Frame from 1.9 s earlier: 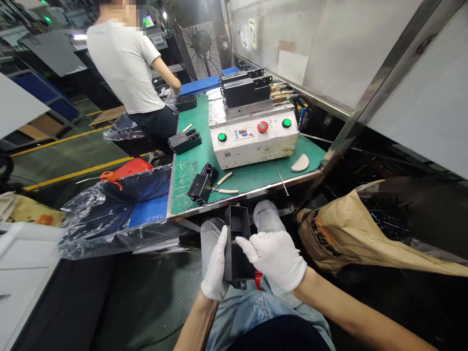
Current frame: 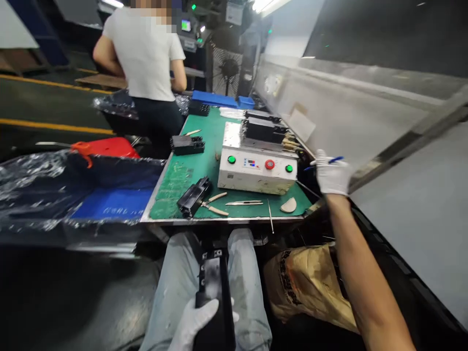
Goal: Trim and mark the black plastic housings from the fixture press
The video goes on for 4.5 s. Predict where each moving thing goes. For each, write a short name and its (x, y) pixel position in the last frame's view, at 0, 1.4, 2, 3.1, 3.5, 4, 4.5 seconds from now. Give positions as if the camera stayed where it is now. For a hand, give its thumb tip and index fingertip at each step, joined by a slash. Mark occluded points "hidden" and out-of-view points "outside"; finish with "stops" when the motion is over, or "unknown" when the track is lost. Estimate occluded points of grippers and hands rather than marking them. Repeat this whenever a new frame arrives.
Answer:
black plastic housing: (214, 300) (220, 312) (214, 317) (190, 256) (192, 256) (159, 255) (160, 258)
blue marker pen: (324, 163) (251, 256) (242, 284) (215, 344) (234, 323) (226, 326) (204, 338)
left hand: (222, 297)/(226, 300) (226, 324)/(223, 314) (224, 324)/(217, 314) (202, 244)/(200, 243) (202, 243)/(200, 241) (171, 243)/(182, 232) (172, 256)/(172, 253)
right hand: (312, 153)/(308, 166) (233, 241)/(234, 261) (223, 270)/(227, 293) (209, 330)/(198, 322) (229, 313)/(219, 311) (220, 315)/(211, 304) (196, 325)/(183, 319)

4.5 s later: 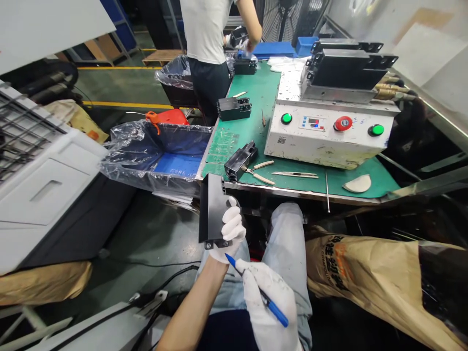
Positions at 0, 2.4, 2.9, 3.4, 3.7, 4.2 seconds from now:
black plastic housing: (214, 211) (208, 217) (243, 116) (235, 119) stops
black plastic housing: (241, 161) (241, 161) (241, 161) (245, 160) (233, 184) (230, 192)
blue marker pen: (257, 290) (324, 239) (314, 247) (303, 257) (287, 263) (269, 267)
left hand: (223, 212)/(223, 209) (211, 174)/(235, 191) (247, 124)/(242, 115) (254, 162)/(243, 157) (238, 172)/(237, 169) (235, 179)/(233, 173)
right hand: (248, 275)/(237, 266) (319, 229)/(305, 234) unknown

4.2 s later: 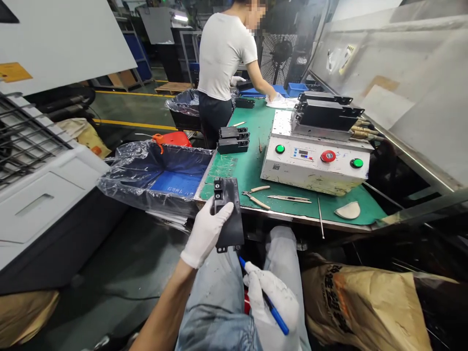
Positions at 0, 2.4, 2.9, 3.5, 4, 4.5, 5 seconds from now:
black plastic housing: (228, 214) hidden hidden (219, 300) (232, 300) (238, 298) (243, 305)
blue marker pen: (264, 295) (298, 254) (304, 257) (310, 253) (284, 259) (294, 260) (282, 255)
right hand: (251, 278)/(246, 267) (282, 241)/(277, 245) (289, 244)/(280, 246) (293, 240)/(286, 244) (274, 248)/(265, 258) (282, 249)/(275, 257) (270, 245)/(263, 252)

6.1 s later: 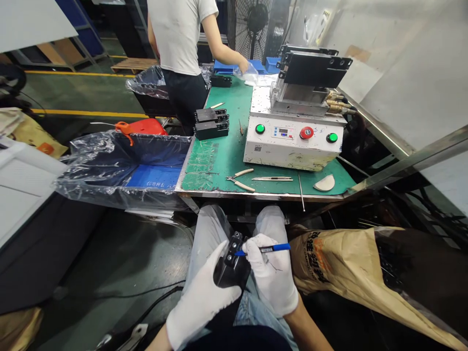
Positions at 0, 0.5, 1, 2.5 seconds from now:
black plastic housing: (229, 276) (228, 275) (214, 157) (236, 122)
blue marker pen: (263, 250) (257, 248) (293, 247) (354, 141)
left hand: (235, 289)/(235, 240) (235, 280)/(236, 236) (212, 170)/(203, 146) unknown
right hand: (249, 242)/(244, 252) (244, 241)/(241, 246) (286, 236)/(274, 239) (349, 141)/(348, 144)

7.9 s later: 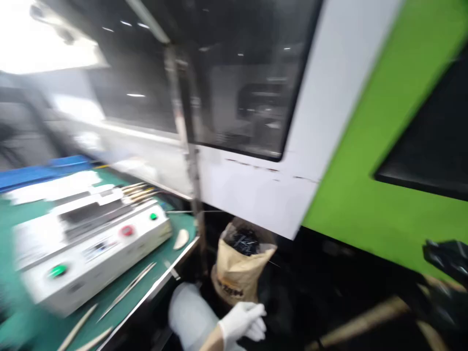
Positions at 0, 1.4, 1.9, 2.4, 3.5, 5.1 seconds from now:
black plastic housing: hidden (66, 182) (64, 184) (162, 307) (69, 195) (91, 202)
left hand: (270, 302)/(266, 319) (50, 179)/(42, 170) (80, 184)/(75, 171) (162, 279)/(176, 294) (48, 175)/(53, 181) (35, 179)/(33, 187)

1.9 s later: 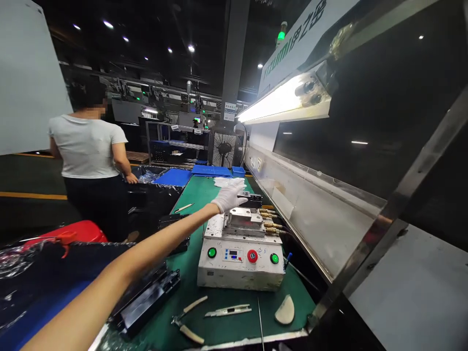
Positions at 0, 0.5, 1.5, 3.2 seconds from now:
black plastic housing: (245, 202) outside (241, 208) (245, 217)
left hand: (251, 205)/(252, 193) outside (241, 191)/(240, 194) (233, 188)/(229, 191)

